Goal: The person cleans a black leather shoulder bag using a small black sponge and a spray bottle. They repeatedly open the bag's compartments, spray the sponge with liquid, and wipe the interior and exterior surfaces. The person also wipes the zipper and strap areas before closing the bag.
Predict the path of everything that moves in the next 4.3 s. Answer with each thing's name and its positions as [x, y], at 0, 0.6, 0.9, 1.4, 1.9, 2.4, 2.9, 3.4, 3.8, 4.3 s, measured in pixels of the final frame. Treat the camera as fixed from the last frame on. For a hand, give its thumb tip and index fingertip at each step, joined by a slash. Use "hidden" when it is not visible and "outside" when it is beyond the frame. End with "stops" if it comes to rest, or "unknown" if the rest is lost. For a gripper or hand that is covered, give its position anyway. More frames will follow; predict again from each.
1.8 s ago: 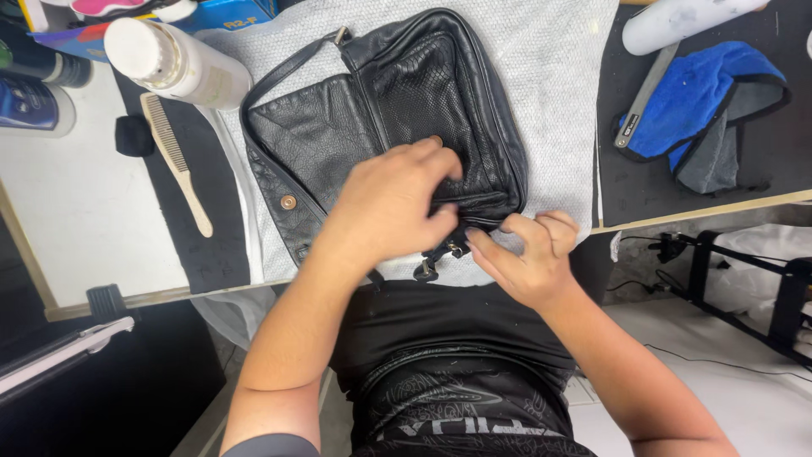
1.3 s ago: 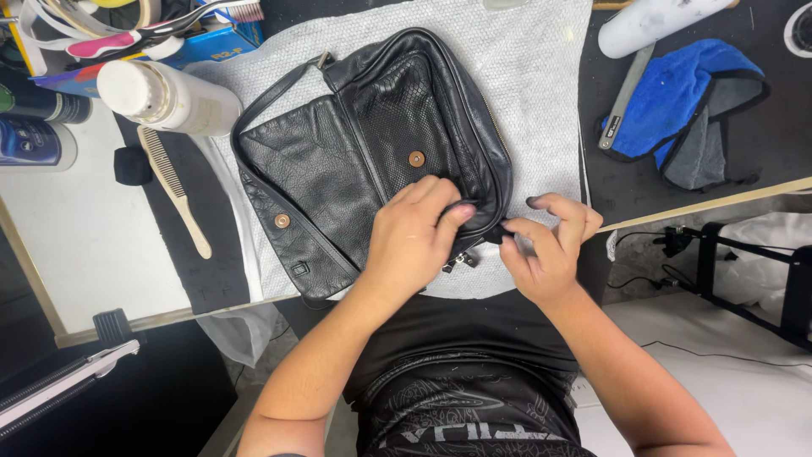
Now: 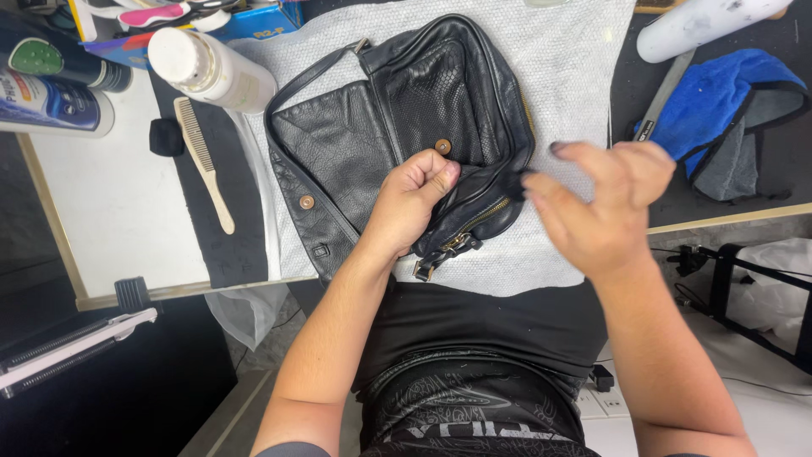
black leather shoulder bag: [406, 143] [406, 145] [408, 145] [404, 146] [394, 162] [398, 161] [406, 166] [439, 149] [398, 143] [389, 140]
small black sponge: [515, 185] [508, 182] [491, 203] [435, 238] [526, 164] [494, 51] [538, 165] [590, 180] [596, 192] [569, 152]
left hand: [456, 166]/[454, 185] [457, 168]/[456, 185] [458, 169]/[456, 184] [463, 171]/[460, 185] [496, 239]/[479, 227] [480, 248]/[472, 235] [450, 168]/[385, 118] [455, 156]/[456, 115] [412, 140]/[421, 90] [507, 173]/[490, 149]
right hand: [530, 187]/[531, 185] [516, 189]/[509, 192] [501, 207]/[494, 210] [457, 243]/[449, 237] [533, 175]/[540, 162] [505, 63]/[510, 55] [548, 164]/[547, 157] [602, 186]/[596, 171] [603, 198]/[598, 186] [579, 156]/[582, 131]

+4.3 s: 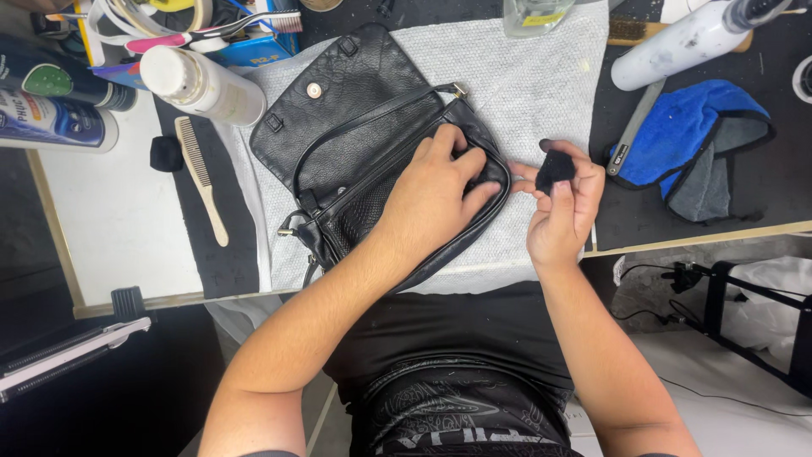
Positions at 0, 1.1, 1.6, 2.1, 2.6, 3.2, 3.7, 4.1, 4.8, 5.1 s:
small black sponge: [554, 173] [545, 188] [527, 176] [567, 183] [548, 187] [486, 169] [484, 159] stops
white bottle with black nozzle: [689, 44] [689, 44] [689, 44] [689, 44] [689, 44] [691, 36] [636, 112] [637, 106] stops
left hand: [495, 192]/[478, 170] [473, 186]/[456, 203] [453, 184]/[430, 199] [537, 224]/[514, 173] [545, 207]/[530, 175] [488, 191]/[467, 156] [487, 186]/[467, 151] stops
right hand: [563, 176]/[566, 153] [551, 194]/[554, 180] [535, 184]/[537, 168] [592, 187]/[551, 183] [564, 210]/[547, 199] [649, 51]/[712, 10] [609, 133]/[616, 93] [608, 109]/[589, 90] [600, 108]/[584, 96] [603, 103]/[588, 94]

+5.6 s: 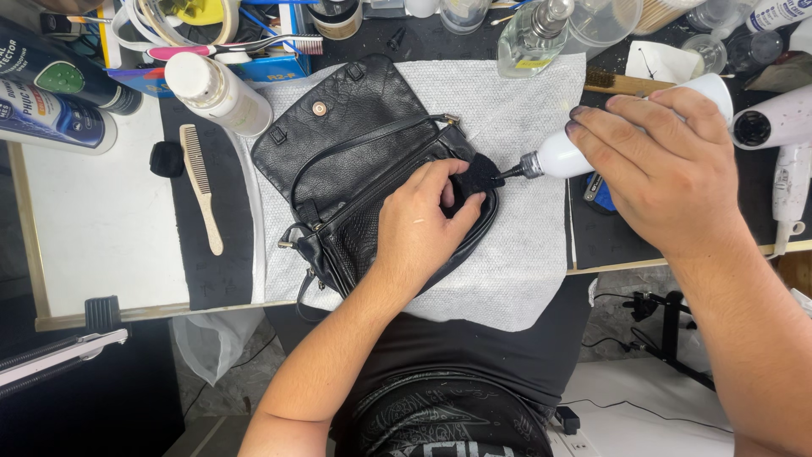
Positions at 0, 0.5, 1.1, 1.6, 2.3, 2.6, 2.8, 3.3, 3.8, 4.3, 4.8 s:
small black sponge: [478, 176] [480, 184] [474, 181] [469, 179] [449, 192] [459, 190] [474, 179] [484, 171] [485, 133] [469, 165] [444, 143]
white bottle with black nozzle: [620, 131] [617, 131] [614, 140] [592, 149] [667, 82] [647, 89] stops
left hand: [479, 199]/[463, 170] [481, 206]/[468, 177] [475, 201]/[460, 172] [470, 198]/[455, 170] [451, 207]/[437, 178] [464, 201]/[444, 173] [476, 200]/[453, 173] [488, 198]/[468, 169] [477, 190]/[428, 215] [458, 197]/[437, 213] [459, 199]/[439, 214]
right hand: [588, 133]/[578, 126] [586, 128]/[574, 123] [589, 138]/[575, 133] [564, 170]/[574, 135] [626, 97]/[692, 64] [563, 179]/[588, 168] [490, 206]/[497, 178] [497, 185]/[505, 164] [494, 150]/[501, 125] [486, 179]/[478, 169] [467, 155]/[453, 149]

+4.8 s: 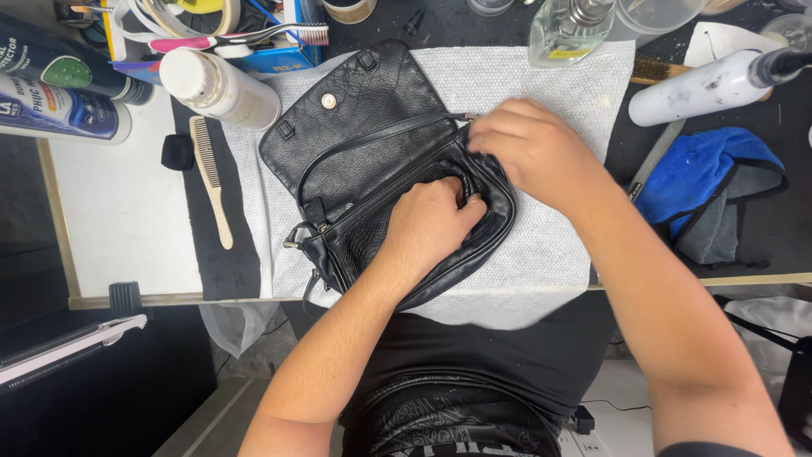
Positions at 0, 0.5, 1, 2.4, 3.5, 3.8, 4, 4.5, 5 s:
small black sponge: [467, 140] [470, 137] [521, 174] [473, 143] [506, 163] [475, 170] [518, 208] [475, 164] [467, 133]
right hand: [492, 154]/[477, 147] [488, 147]/[477, 145] [532, 183]/[529, 170] [464, 152]/[466, 134] [515, 173]/[509, 154] [488, 177]/[482, 173] [525, 208]/[515, 204] [489, 174]/[479, 172] [478, 133]/[470, 127]

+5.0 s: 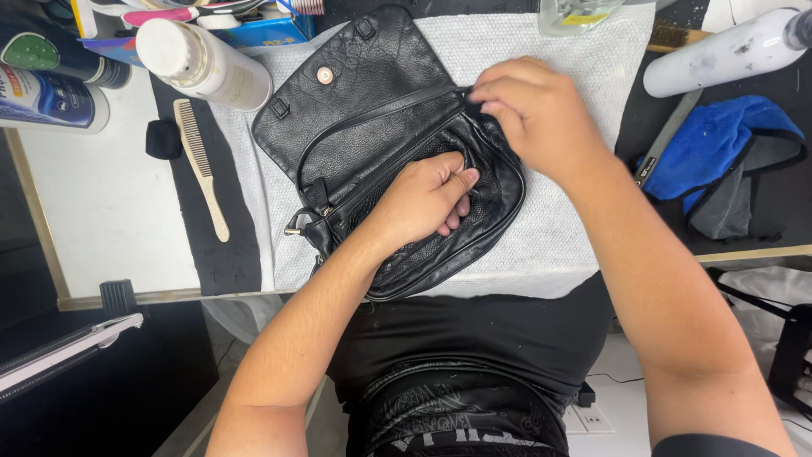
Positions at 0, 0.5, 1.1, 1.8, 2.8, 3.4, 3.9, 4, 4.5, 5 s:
small black sponge: [475, 104] [502, 107] [470, 111] [516, 152] [521, 203] [471, 249] [458, 255] [443, 269] [455, 251] [455, 254]
left hand: [475, 172]/[461, 199] [474, 173]/[460, 199] [473, 169]/[460, 196] [480, 165]/[462, 193] [497, 153]/[483, 173] [494, 162]/[484, 174] [493, 156]/[481, 174] [493, 163]/[481, 174] [454, 202]/[451, 169] [456, 200]/[453, 168]
right hand: [487, 104]/[478, 98] [518, 104]/[508, 93] [487, 113]/[474, 105] [528, 158]/[520, 143] [526, 212]/[522, 201] [480, 260]/[473, 251] [469, 270]/[462, 257] [451, 283]/[447, 272] [458, 254]/[457, 245] [456, 261]/[455, 250]

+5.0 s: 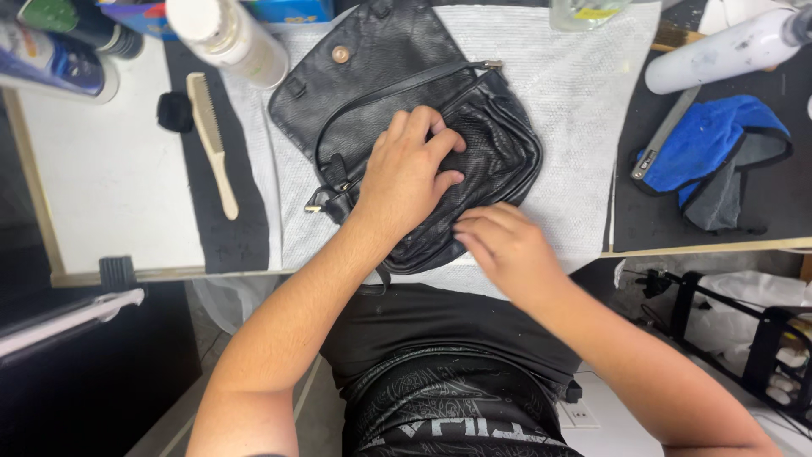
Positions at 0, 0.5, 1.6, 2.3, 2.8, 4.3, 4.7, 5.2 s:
small black sponge: [458, 232] [472, 218] [368, 247] [501, 70] [517, 46] [519, 77] [526, 136] [532, 117]
left hand: [460, 179]/[460, 147] [339, 258]/[376, 226] [379, 257]/[361, 165] [498, 101]/[471, 71] [475, 101]/[470, 64] [557, 160]/[494, 154] [509, 141]/[485, 152] [515, 159]/[508, 118]
right hand: [459, 239]/[459, 228] [474, 231]/[474, 216] [386, 256]/[376, 242] [511, 79]/[507, 58] [528, 66]/[526, 37] [526, 93]/[525, 60] [543, 133]/[534, 119] [544, 125]/[538, 109]

